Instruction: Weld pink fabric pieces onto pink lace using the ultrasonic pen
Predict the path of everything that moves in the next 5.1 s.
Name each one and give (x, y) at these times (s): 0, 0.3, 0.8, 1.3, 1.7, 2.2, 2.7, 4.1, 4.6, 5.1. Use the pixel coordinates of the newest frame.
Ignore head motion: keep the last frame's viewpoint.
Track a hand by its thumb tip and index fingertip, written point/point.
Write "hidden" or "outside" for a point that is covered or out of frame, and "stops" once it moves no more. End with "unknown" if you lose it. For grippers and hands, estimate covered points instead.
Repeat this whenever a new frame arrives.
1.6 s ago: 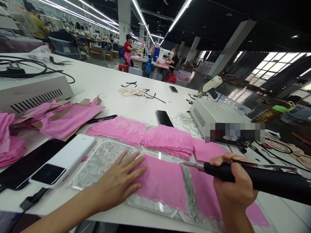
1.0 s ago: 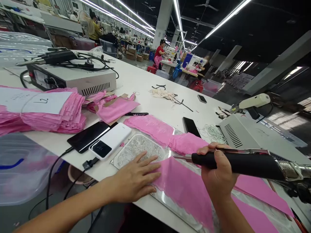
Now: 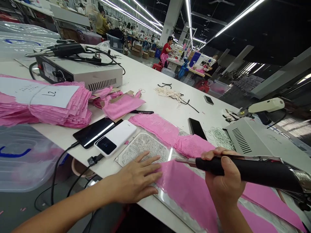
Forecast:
black ultrasonic welding pen: (247, 171) (240, 172) (235, 172) (232, 171) (267, 184) (242, 181) (223, 175) (273, 185) (270, 181) (306, 203)
left hand: (158, 191)/(163, 175) (147, 190)/(155, 177) (147, 190)/(158, 179) (146, 190)/(158, 179) (141, 190)/(155, 182) (143, 196)/(155, 183) (143, 198)/(155, 183) (140, 188)/(158, 178) stops
right hand: (220, 156)/(222, 155) (215, 157)/(215, 156) (212, 159)/(212, 156) (206, 157)/(209, 157) (252, 169)/(250, 166) (220, 167)/(220, 163) (197, 162)/(198, 158) (243, 167)/(245, 166) (244, 165)/(245, 165) (268, 179)/(269, 178)

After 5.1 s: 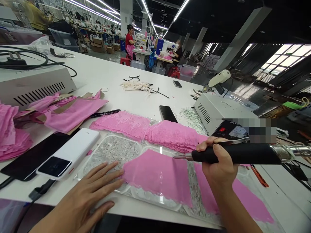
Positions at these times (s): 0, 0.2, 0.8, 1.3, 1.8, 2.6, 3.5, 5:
black ultrasonic welding pen: (237, 154) (233, 154) (268, 166) (271, 179) (269, 175) (280, 188) (282, 167) (279, 165)
left hand: (110, 199)/(127, 181) (109, 198)/(126, 180) (110, 198)/(125, 179) (109, 198)/(124, 180) (110, 198)/(125, 180) (108, 196)/(126, 181) outside/(220, 206) (244, 232)/(228, 197)
right hand: (213, 145)/(215, 143) (211, 145)/(213, 143) (239, 156)/(239, 153) (244, 167)/(243, 163) (242, 165)/(241, 163) (252, 177)/(248, 172) (252, 157)/(251, 153) (247, 156)/(248, 154)

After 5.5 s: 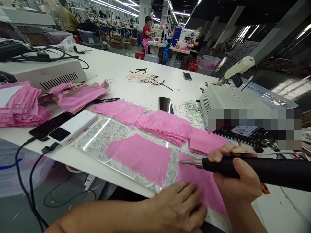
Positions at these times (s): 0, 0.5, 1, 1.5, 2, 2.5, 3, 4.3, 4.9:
black ultrasonic welding pen: (258, 171) (257, 171) (256, 174) (288, 177) outside outside outside outside outside
left hand: outside/(203, 205) outside/(204, 208) outside/(203, 207) outside/(207, 204) (193, 179)/(192, 164) (190, 177)/(190, 163) (230, 206)/(226, 182) (247, 223)/(242, 195) (243, 218)/(239, 194)
right hand: (233, 160)/(234, 155) (227, 158)/(229, 156) (238, 167)/(233, 160) (257, 165)/(255, 160) (307, 175)/(307, 171) outside outside outside outside

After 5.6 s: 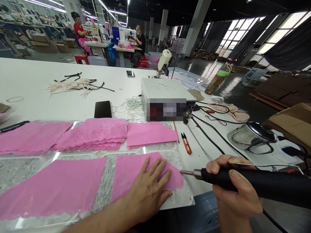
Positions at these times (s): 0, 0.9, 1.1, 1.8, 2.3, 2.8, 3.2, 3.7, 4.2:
black ultrasonic welding pen: (256, 183) (261, 188) (260, 187) (259, 185) (260, 186) (262, 188) (260, 187) (256, 187) (247, 178)
left hand: (173, 193)/(172, 173) (173, 193)/(173, 174) (173, 193)/(173, 174) (181, 213)/(183, 185) (188, 212)/(185, 183) (187, 213)/(186, 183) (188, 215)/(187, 183) (189, 216)/(186, 183) (190, 225)/(190, 193)
right hand: (230, 170)/(231, 164) (239, 177)/(239, 171) (237, 177)/(238, 170) (235, 175)/(234, 168) (234, 175)/(233, 168) (240, 176)/(238, 168) (237, 176)/(235, 168) (233, 176)/(234, 172) (229, 170)/(231, 164)

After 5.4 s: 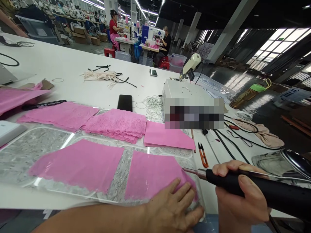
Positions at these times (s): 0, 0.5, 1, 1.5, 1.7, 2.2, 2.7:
black ultrasonic welding pen: (260, 189) (254, 183) (235, 172) (221, 163) (218, 161) (211, 158) (199, 155)
left hand: outside/(203, 207) outside/(204, 207) (166, 202)/(166, 182) (135, 181)/(139, 168) (135, 181)/(140, 167) (138, 183)/(139, 168) (137, 183)/(139, 169)
right hand: (239, 178)/(243, 172) (230, 171)/(232, 168) (217, 161)/(222, 156) (200, 153)/(203, 148) (198, 152)/(201, 148) (195, 150)/(200, 146) (180, 146)/(183, 142)

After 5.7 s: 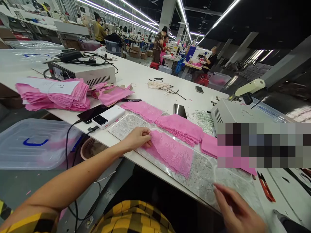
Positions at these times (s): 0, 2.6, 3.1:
pink fabric and lace piece: (169, 155) (162, 151) (158, 116)
pink fabric and lace piece: (171, 153) (162, 151) (159, 115)
left hand: (151, 139)/(152, 139) (135, 141)/(135, 144) (141, 96)/(142, 95)

